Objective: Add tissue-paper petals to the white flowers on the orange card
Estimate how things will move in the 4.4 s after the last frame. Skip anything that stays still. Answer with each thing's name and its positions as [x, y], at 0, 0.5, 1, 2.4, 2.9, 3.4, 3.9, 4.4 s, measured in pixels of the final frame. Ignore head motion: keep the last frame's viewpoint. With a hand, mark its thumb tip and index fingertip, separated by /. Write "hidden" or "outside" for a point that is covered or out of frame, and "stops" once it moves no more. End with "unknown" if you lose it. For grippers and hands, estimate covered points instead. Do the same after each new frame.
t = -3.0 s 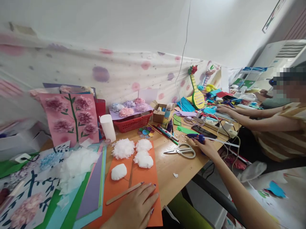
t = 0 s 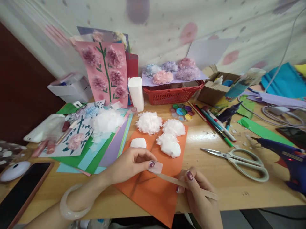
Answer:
pointed wooden stick: [185, 185] [191, 182] [189, 188] [191, 187] [191, 187] [191, 186] [189, 187] [190, 188]
small white tissue-paper square: [155, 167] [153, 170] [156, 178] [156, 174] [158, 174] [154, 151] hidden hidden
left hand: [154, 164]/[157, 164] [150, 164]/[155, 165] [151, 173]/[159, 174] [155, 175]/[158, 164] [157, 175]/[159, 164] [152, 152]/[153, 145] [155, 145]/[157, 139] [156, 145]/[158, 137]
right hand: [187, 172]/[184, 187] [194, 170]/[186, 184] [192, 171]/[183, 188] [200, 172]/[187, 186] [199, 171]/[187, 186] [200, 171]/[187, 186] [198, 172]/[186, 187] [198, 172]/[186, 188]

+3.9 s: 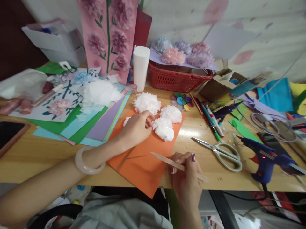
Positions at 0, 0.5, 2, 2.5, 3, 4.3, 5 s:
small white tissue-paper square: hidden hidden hidden hidden [111, 98] [150, 153] [150, 145]
left hand: [149, 127]/[153, 121] [151, 126]/[154, 120] [79, 80]/[83, 83] [91, 90]/[91, 88] [109, 99]/[111, 102] [150, 152]/[149, 152] [150, 144]/[148, 138]

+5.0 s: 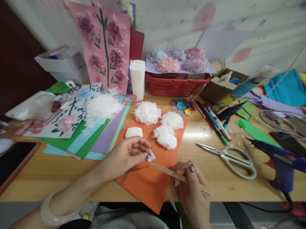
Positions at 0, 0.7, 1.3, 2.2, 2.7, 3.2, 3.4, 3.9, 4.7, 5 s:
pointed wooden stick: [181, 178] [184, 184] [185, 185] [180, 180] [179, 180] [179, 181] [179, 181] [179, 182] [181, 178] [181, 181]
small white tissue-paper square: [151, 156] [155, 138] [154, 137] hidden hidden hidden hidden hidden hidden hidden
small white tissue-paper square: hidden hidden hidden hidden hidden hidden hidden [116, 135] [146, 170] [151, 167]
left hand: [151, 155]/[149, 149] [150, 140]/[152, 136] [149, 139]/[151, 132] [85, 119]/[88, 119] [100, 110]/[102, 102] [96, 106]/[93, 94] [91, 105]/[84, 91] [112, 129]/[109, 116] [141, 162]/[151, 150] [147, 163]/[154, 150]
right hand: [189, 164]/[178, 177] [189, 169]/[179, 185] [189, 169]/[179, 189] [182, 165]/[177, 183] unknown

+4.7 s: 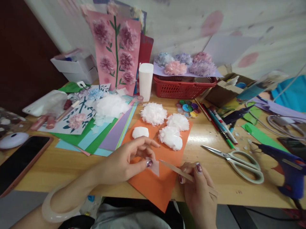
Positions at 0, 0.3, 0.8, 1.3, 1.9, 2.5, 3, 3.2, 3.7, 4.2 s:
pointed wooden stick: [188, 177] [188, 181] [188, 180] [187, 179] [189, 178] [191, 178] [191, 178] [190, 178] [191, 180] [193, 183]
small white tissue-paper square: [154, 167] [158, 165] [157, 164] [157, 164] [157, 162] [160, 161] [157, 160] [155, 157] [163, 134] hidden
left hand: [149, 160]/[159, 149] [155, 161]/[161, 149] [152, 156]/[157, 146] [154, 161]/[159, 150] [155, 160]/[157, 144] [159, 159]/[160, 139] [161, 161]/[160, 142] [155, 155]/[156, 140] [160, 136]/[161, 126] [159, 136]/[162, 124]
right hand: [196, 165]/[184, 177] [195, 167]/[185, 183] [196, 167]/[184, 181] [196, 165]/[185, 178] [201, 165]/[187, 178] [205, 165]/[188, 178] [201, 164]/[186, 178] [203, 165]/[186, 177] [198, 166]/[183, 178] [198, 168]/[183, 183]

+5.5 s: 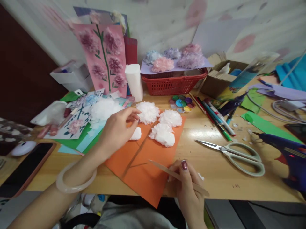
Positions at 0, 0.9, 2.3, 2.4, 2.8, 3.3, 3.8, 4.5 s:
pointed wooden stick: [178, 177] hidden [176, 173] [175, 173] [176, 172] [181, 170] [178, 170] [184, 171]
left hand: [135, 121]/[140, 115] [96, 108]/[95, 99] [149, 154]/[152, 142] [150, 157]/[153, 145] [150, 158]/[154, 148] [151, 160]/[154, 148] [153, 154]/[153, 146] [151, 153]/[154, 146]

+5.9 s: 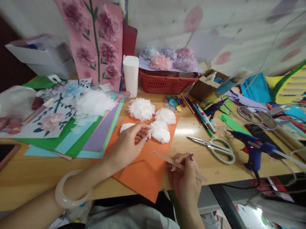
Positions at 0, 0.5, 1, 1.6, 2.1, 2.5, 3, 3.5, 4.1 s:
pointed wooden stick: [180, 167] [180, 168] [167, 150] [152, 127] [146, 127] [143, 127] [182, 122] [190, 143] [193, 149]
left hand: [146, 135]/[149, 130] [146, 133]/[148, 127] [146, 132]/[149, 126] [144, 157]/[147, 157] [144, 157]/[145, 159] [144, 157]/[146, 157] [142, 158]/[143, 163] [111, 126]/[116, 136] [80, 103]/[84, 96]

